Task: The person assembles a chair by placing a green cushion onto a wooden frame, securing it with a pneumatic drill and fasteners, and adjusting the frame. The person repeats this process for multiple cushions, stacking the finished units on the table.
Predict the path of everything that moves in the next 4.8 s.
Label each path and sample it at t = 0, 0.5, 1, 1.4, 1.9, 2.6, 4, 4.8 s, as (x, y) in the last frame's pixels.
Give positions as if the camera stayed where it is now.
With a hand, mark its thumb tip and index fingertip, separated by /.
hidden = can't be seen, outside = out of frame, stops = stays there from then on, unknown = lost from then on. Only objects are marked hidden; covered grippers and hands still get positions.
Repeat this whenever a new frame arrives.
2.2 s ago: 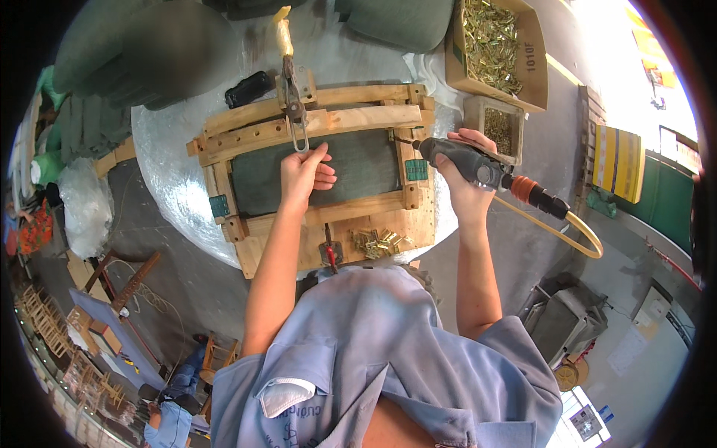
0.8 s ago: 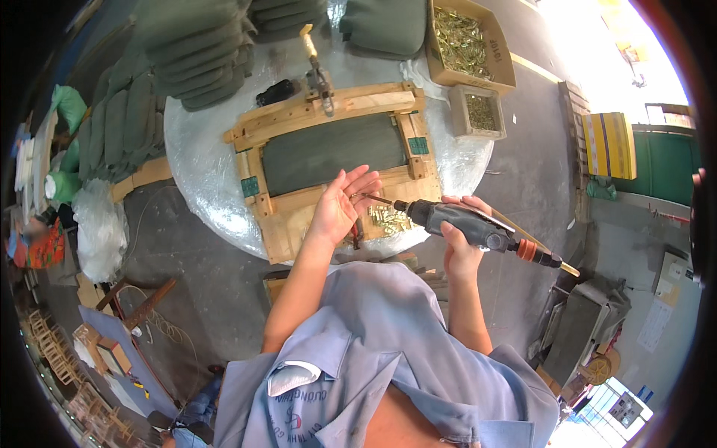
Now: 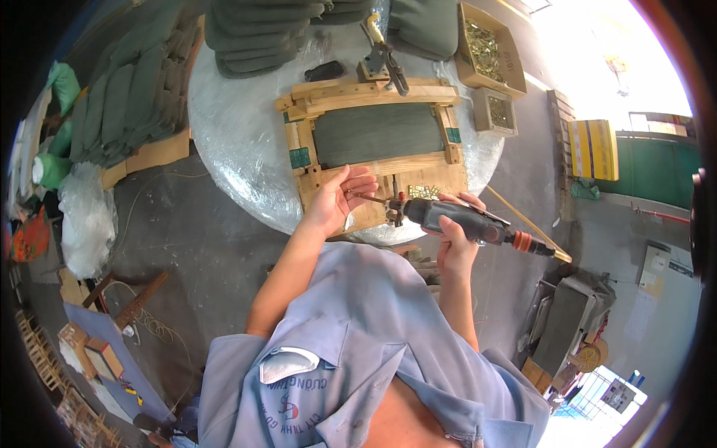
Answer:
pneumatic drill: (468, 222) (465, 221) (469, 224) (469, 223) (466, 214) (435, 153) (354, 105) (414, 201)
left hand: (345, 167)/(367, 170) (349, 159)/(376, 166) (344, 169)/(363, 176) (347, 182)/(358, 186) (346, 194)/(352, 198) (329, 153)/(332, 149) (327, 161)/(331, 149) (283, 154)/(316, 145)
right hand: (444, 220)/(464, 193) (437, 217)/(460, 191) (445, 219)/(466, 192) (446, 219)/(467, 192) (446, 213)/(461, 186) (414, 151)/(433, 128) (325, 116)/(334, 91) (379, 200)/(405, 168)

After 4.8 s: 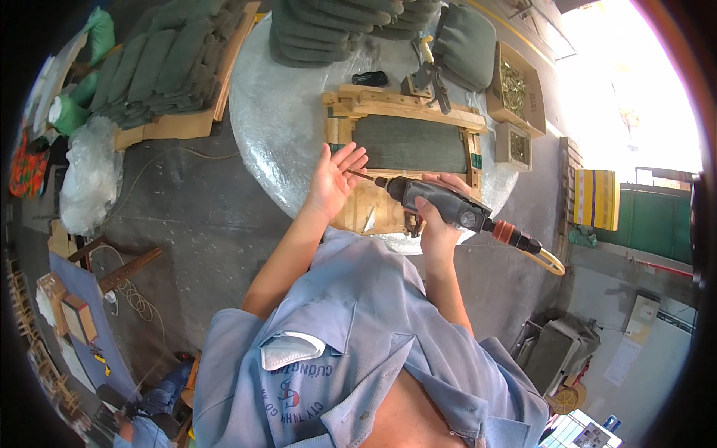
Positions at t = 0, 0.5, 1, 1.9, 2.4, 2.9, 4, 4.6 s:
pneumatic drill: (448, 206) (459, 226) (457, 225) (351, 93) (341, 71) (336, 59) (495, 201) (492, 164)
left hand: (324, 144)/(354, 144) (343, 157)/(356, 168) (345, 155)/(355, 162) (355, 144)/(326, 132) (356, 144)/(327, 132) (356, 144)/(328, 132) (339, 144)/(311, 133) (337, 148)/(309, 137)
right hand: (416, 200)/(444, 175) (426, 202)/(456, 176) (429, 197)/(457, 172) (391, 126)/(410, 108) (379, 118)/(393, 101) (358, 97)/(367, 79) (501, 214)/(484, 201) (488, 186)/(480, 177)

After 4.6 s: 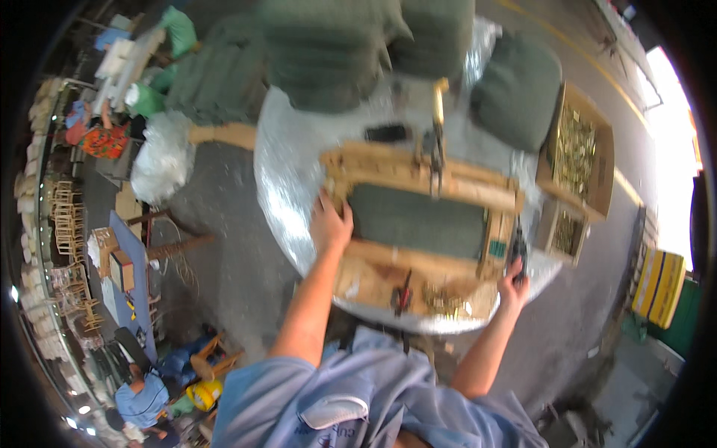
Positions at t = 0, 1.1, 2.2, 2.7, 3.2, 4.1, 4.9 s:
pneumatic drill: (519, 255) hidden (511, 277) stops
long wooden clamping bar: (423, 176) (399, 173) (410, 198) (414, 215) (420, 217) (350, 245) (293, 174)
yellow-handled toggle clamp: (436, 140) (436, 140) (449, 126) (438, 137) stops
left hand: (344, 204)/(319, 189) (353, 205)/(327, 189) (358, 207)/(329, 185) (355, 215)/(326, 187) (353, 199)/(330, 181) (312, 280)/(298, 260) (317, 186)/(292, 170)
right hand: (524, 270)/(519, 256) (404, 79)/(403, 79) (473, 64)/(467, 67) (412, 275)/(416, 274) (405, 315)/(404, 316) (391, 353)/(397, 351) (416, 268)/(423, 259)

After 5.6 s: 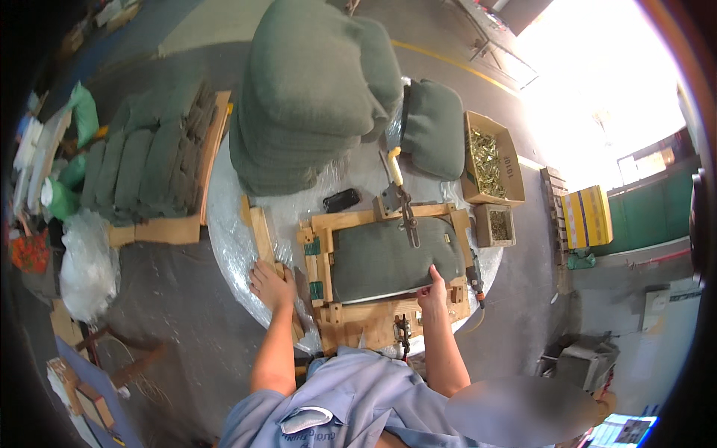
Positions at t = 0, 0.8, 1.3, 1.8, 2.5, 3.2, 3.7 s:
green cushion with brass clips: (397, 258) (508, 286) (418, 285) (471, 284) (390, 340) (449, 115) (446, 129)
left hand: (285, 271)/(256, 260) (433, 369)/(455, 315) (359, 270)/(383, 239) (489, 209)/(486, 225) (393, 321)/(407, 332) (389, 241)/(374, 226) (331, 274)/(312, 251)
right hand: (430, 262)/(429, 268) (527, 350)/(528, 325) (480, 370)/(465, 347) (529, 284)/(540, 256) (449, 349)/(435, 337) (472, 159)/(464, 160) (428, 170)/(418, 175)

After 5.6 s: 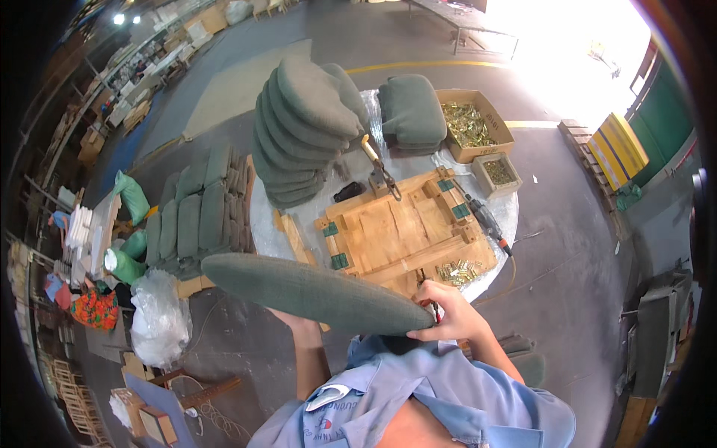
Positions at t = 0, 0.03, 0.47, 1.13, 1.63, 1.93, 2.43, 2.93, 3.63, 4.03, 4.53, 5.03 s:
green cushion with grey edge: (319, 293) (320, 294) (321, 264) (412, 278) (415, 260) (418, 252) (419, 253) (414, 236) (413, 213) (404, 220) (411, 210) (407, 209)
left hand: (259, 292)/(276, 267) (260, 294)/(278, 268) (293, 233)/(313, 224) (410, 239)/(440, 251) (363, 267)/(358, 263) (372, 262)/(363, 251) (369, 263)/(360, 251) (361, 247)/(357, 242) (337, 257)/(319, 246) (333, 255)/(318, 247) (463, 222)/(458, 210) (459, 202)/(455, 197)
right hand: (412, 333)/(417, 307) (412, 333)/(417, 306) (388, 356)/(385, 316) (466, 274)/(432, 257) (465, 288)/(451, 285) (472, 280)/(460, 279) (482, 279)/(465, 283) (468, 248)/(461, 249) (456, 226)/(452, 224) (434, 234)/(428, 241) (462, 254)/(460, 252) (442, 204)/(447, 184)

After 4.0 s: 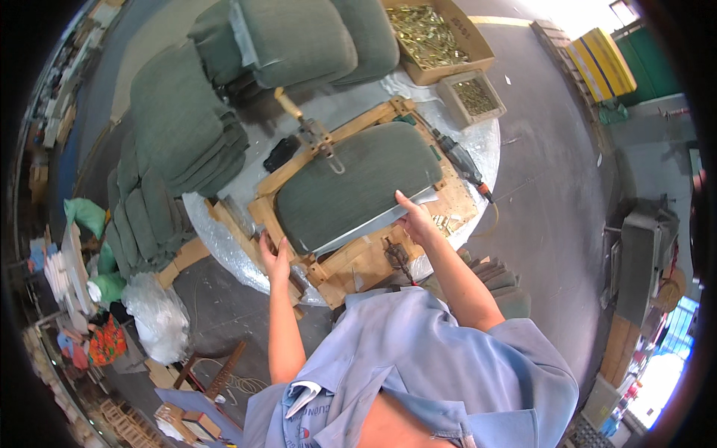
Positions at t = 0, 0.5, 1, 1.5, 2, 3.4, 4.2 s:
left hand: (284, 238)/(267, 229) (434, 174)/(426, 157) (426, 149)/(420, 142) (415, 150)/(408, 141) (378, 146)/(368, 139) (403, 156)/(380, 141) (271, 220)/(266, 221)
right hand: (398, 193)/(392, 196) (435, 212)/(432, 208) (404, 146)/(408, 121) (409, 143)/(414, 139) (417, 146)/(427, 145) (411, 140)/(419, 138) (363, 117)/(366, 113)

